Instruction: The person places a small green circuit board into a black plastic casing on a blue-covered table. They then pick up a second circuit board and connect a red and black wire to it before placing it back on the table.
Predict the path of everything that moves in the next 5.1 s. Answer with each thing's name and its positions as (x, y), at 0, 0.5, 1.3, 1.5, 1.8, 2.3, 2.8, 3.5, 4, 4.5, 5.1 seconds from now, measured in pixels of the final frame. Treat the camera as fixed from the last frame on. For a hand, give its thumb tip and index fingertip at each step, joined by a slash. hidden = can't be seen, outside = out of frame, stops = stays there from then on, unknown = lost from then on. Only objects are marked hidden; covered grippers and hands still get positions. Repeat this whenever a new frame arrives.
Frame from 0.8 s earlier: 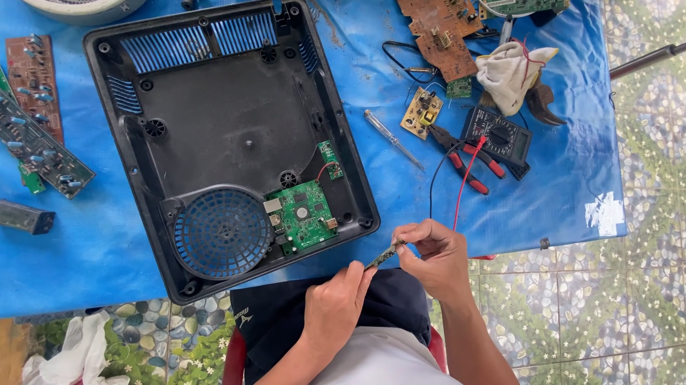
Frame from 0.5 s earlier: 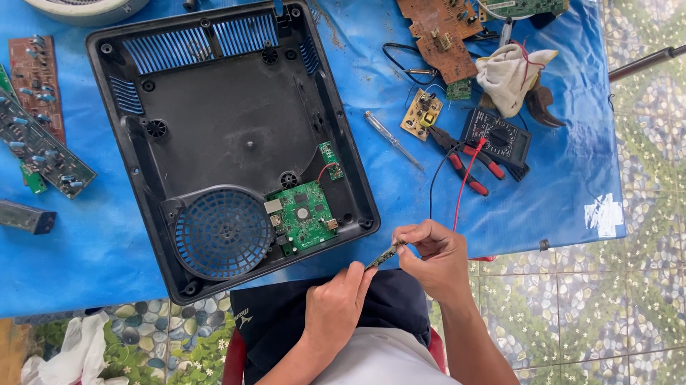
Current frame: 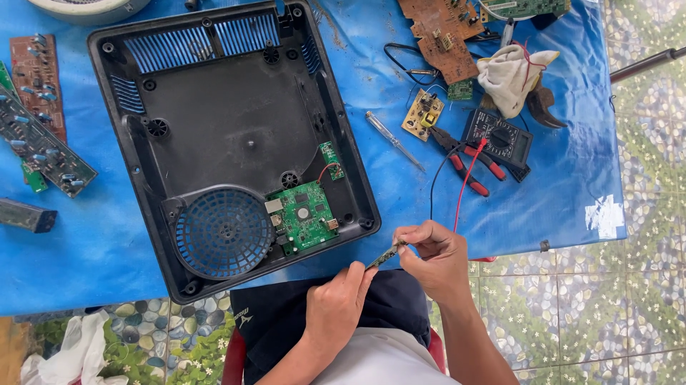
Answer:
long narrow green circuit board: (384, 258) (383, 258) (383, 258) (383, 257) (383, 257) (383, 256) (374, 260) (377, 268) (380, 259) (435, 220) (423, 212)
left hand: (375, 274)/(356, 284) (374, 273)/(357, 284) (374, 273)/(356, 283) (374, 272)/(356, 283) (374, 273)/(356, 284) (374, 272)/(357, 283) (367, 261)/(368, 288) (373, 267)/(379, 293) (373, 271)/(362, 292) (368, 270)/(369, 299) (294, 298)/(296, 320)
right hand: (399, 246)/(402, 246) (400, 247)/(404, 248) (400, 247)/(402, 247) (399, 246)/(403, 247) (399, 247)/(403, 247) (400, 247)/(401, 245) (400, 240)/(391, 223) (409, 245)/(398, 243) (406, 238)/(397, 237) (483, 198)/(478, 195) (487, 210)/(484, 208)

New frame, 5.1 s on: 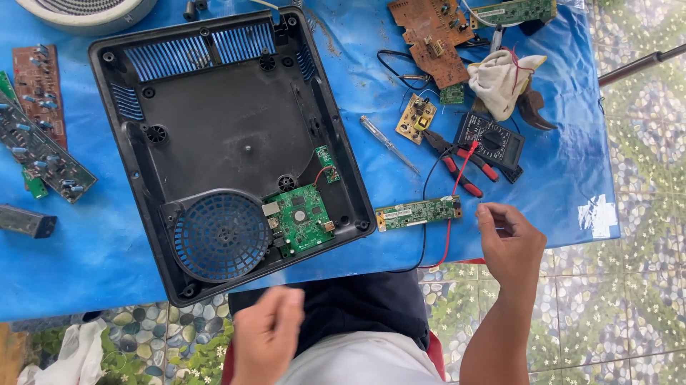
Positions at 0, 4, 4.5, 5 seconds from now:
right hand: (482, 210)/(479, 208) (490, 167)/(507, 135) (451, 114)/(454, 86) (423, 209)/(420, 171)

